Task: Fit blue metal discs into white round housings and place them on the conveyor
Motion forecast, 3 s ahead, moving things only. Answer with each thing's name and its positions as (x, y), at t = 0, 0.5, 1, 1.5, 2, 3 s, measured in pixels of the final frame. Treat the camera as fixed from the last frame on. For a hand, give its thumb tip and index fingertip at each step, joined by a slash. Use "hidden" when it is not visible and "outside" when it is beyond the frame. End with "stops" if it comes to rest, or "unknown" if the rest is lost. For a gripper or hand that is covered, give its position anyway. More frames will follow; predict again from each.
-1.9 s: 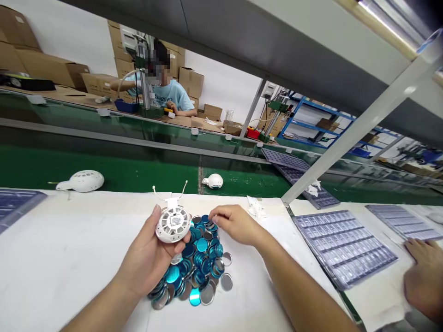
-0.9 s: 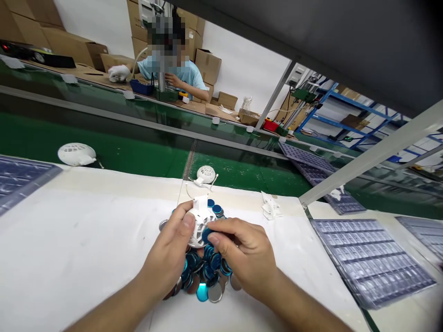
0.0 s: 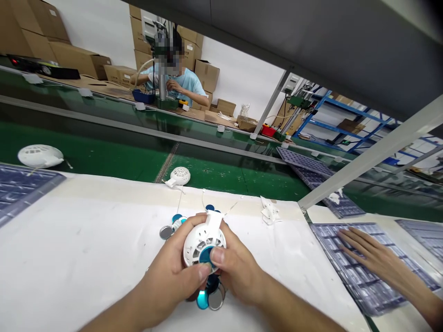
white round housing: (205, 247) (200, 249) (201, 242) (200, 259) (201, 261) (206, 256)
blue metal disc: (208, 258) (200, 257) (204, 256) hidden hidden (206, 273)
crumpled white cloth: (269, 211) (269, 211) (261, 220) (202, 258) (201, 254) (246, 271)
left hand: (213, 256)/(203, 220) (200, 241)/(204, 220) (218, 247)/(205, 223) (212, 277)/(206, 250) (216, 275)/(208, 246) (227, 281)/(215, 240)
right hand: (211, 250)/(197, 229) (210, 251)/(195, 228) (266, 224)/(266, 229) (213, 250)/(209, 252) (212, 253)/(210, 254) (248, 268)/(244, 263)

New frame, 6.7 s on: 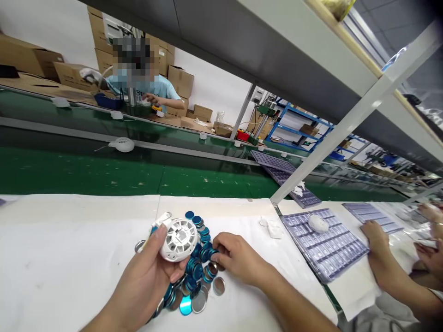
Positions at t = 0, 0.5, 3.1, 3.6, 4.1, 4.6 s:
white round housing: (179, 239) (176, 245) (172, 273) (167, 276) (164, 285) (172, 280)
blue metal disc: (213, 253) (217, 248) (191, 278) (195, 284) (197, 280) (200, 281)
left hand: (170, 224)/(182, 234) (176, 228)/(186, 232) (196, 274)/(196, 243) (194, 276)/(197, 241) (193, 270)/(201, 245) (192, 273)/(199, 244)
right hand: (215, 259)/(214, 256) (225, 250)/(219, 251) unknown

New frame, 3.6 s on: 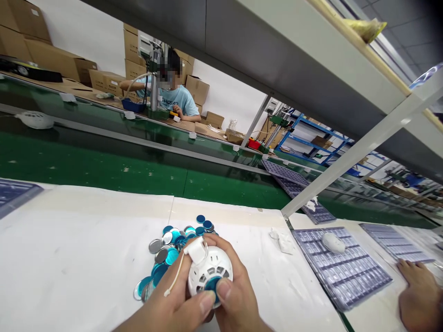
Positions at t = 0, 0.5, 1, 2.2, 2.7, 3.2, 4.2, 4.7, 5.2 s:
white round housing: hidden hidden hidden hidden (158, 162) (133, 136) stops
white round housing: hidden hidden hidden (354, 266) (354, 266) (351, 269) (197, 243) (199, 248) (202, 253)
blue metal disc: (214, 289) (216, 285) (218, 286) (211, 287) (177, 212) (160, 175) hidden hidden hidden
blue metal disc: hidden hidden hidden hidden hidden hidden (222, 253) (208, 264) (210, 262)
left hand: (211, 280)/(211, 245) (212, 274)/(215, 249) (209, 277)/(212, 249) (212, 263)/(209, 250) unknown
right hand: (221, 289)/(204, 240) (221, 299)/(205, 238) (214, 306)/(206, 240) (218, 283)/(208, 242) (286, 239)/(291, 223) (350, 259)/(367, 261) (229, 257)/(232, 253) (219, 263)/(219, 261) (218, 257)/(218, 256)

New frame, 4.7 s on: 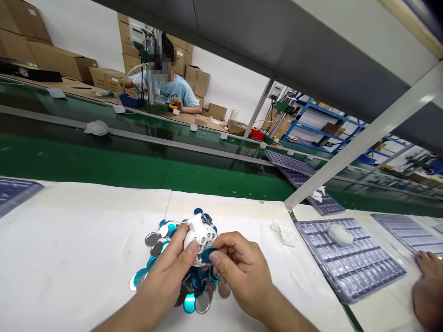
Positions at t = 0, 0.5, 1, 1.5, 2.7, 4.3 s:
white round housing: (196, 241) (200, 245) (203, 262) (200, 266) (165, 171) (165, 171)
white round housing: (340, 234) (340, 234) (340, 234) (340, 234) (334, 243) hidden
blue metal disc: (208, 255) (210, 253) (206, 271) (201, 284) (166, 178) hidden
right hand: (210, 257)/(211, 255) (211, 251)/(211, 250) (212, 271)/(204, 241) (209, 288)/(195, 247) (324, 238)/(346, 235) (211, 257)/(209, 252)

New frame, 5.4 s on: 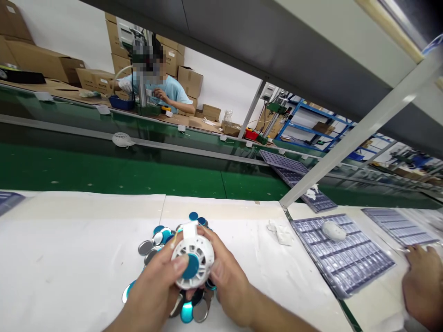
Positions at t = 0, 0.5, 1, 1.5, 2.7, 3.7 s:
white round housing: (192, 261) (174, 216) (162, 187) (154, 167) stops
white round housing: (334, 231) (334, 231) (336, 226) (199, 240) (198, 249) (200, 260)
blue metal disc: (190, 267) (173, 218) (163, 185) (155, 163) hidden hidden
blue metal disc: hidden hidden hidden hidden (212, 262) (205, 274)
right hand: (208, 267)/(192, 232) (337, 225)/(337, 219) (324, 219)/(342, 216) (199, 266)/(215, 207) (218, 266)/(208, 257) (209, 272)/(203, 240)

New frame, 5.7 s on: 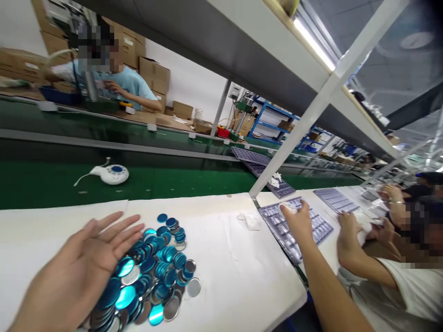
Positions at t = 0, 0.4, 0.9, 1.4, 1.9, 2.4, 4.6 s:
white round housing: (291, 210) (146, 234) (118, 236) (128, 249) (133, 251) (133, 261) (167, 251)
blue metal disc: hidden hidden (164, 220) (161, 250) (152, 253) (143, 269) (156, 252)
left hand: (114, 221)/(132, 213) (138, 236)/(150, 226) (115, 231)/(136, 228) (127, 241)/(141, 236) (139, 244)/(145, 238) (139, 258)/(145, 236) unknown
right hand: (279, 204)/(295, 199) (153, 224)/(162, 195) (156, 223)/(162, 220) (162, 250)/(165, 246) (154, 255)/(149, 254) unknown

